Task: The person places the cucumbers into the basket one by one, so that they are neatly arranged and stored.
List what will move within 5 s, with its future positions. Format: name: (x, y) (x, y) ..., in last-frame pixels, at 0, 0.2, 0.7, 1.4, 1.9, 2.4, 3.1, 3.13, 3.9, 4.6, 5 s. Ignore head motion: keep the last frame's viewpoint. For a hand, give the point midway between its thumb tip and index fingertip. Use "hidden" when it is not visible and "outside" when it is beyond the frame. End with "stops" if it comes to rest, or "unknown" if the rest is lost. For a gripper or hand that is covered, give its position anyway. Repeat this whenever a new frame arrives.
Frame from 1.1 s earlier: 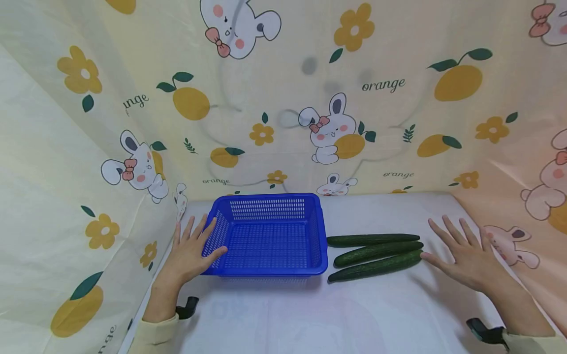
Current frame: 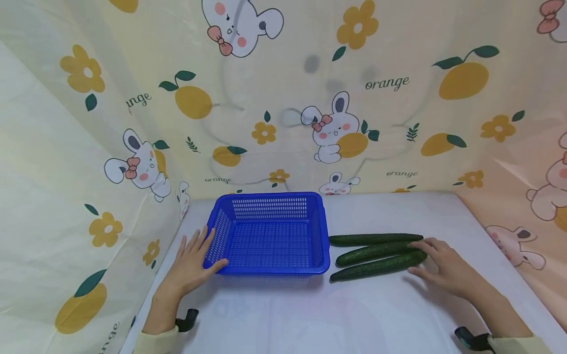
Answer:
green cucumber: (378, 267) (378, 267) (378, 268) (389, 259) (394, 231) (336, 228) (275, 237) (273, 237) (265, 241) (270, 253) (270, 253)
right hand: (413, 259) (411, 261) (411, 264) (426, 260) (433, 236) (372, 230) (304, 235) (302, 235) (290, 240) (315, 223) (351, 226)

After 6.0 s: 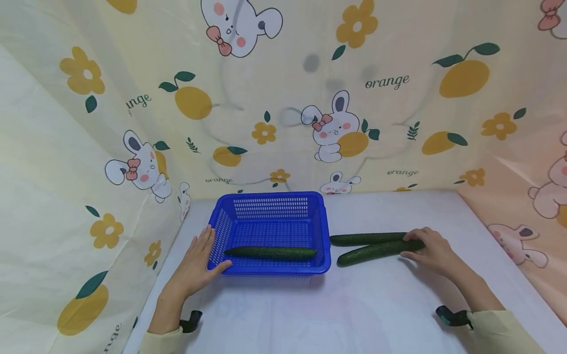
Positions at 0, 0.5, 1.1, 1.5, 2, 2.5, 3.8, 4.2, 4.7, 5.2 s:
green cucumber: (381, 250) (382, 253) (391, 242) (395, 219) (348, 212) (301, 216) (263, 233) (265, 240) (275, 229) (275, 229)
right hand: (407, 248) (411, 251) (425, 243) (429, 225) (380, 215) (330, 216) (285, 231) (288, 232) (313, 219) (358, 223)

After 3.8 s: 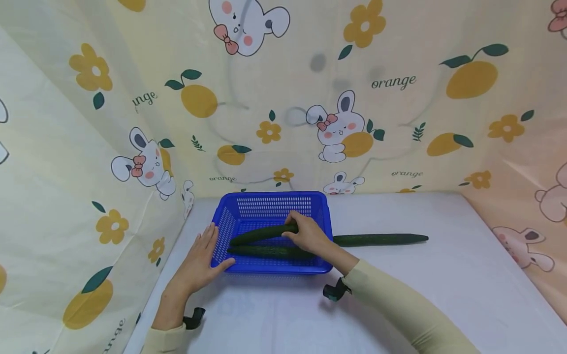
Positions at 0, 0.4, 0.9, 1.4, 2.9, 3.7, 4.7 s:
green cucumber: (266, 232) (268, 239) (278, 228) stops
green cucumber: (381, 240) (381, 240) (381, 240) (381, 240) (379, 239) (388, 218) (302, 213)
right hand: (289, 230) (291, 232) (316, 219) (361, 224) (405, 241) (416, 223) (330, 212)

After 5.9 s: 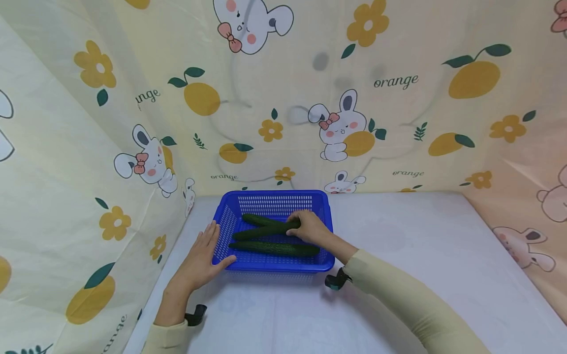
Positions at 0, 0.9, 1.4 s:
right hand: (292, 228) (321, 213) (365, 213)

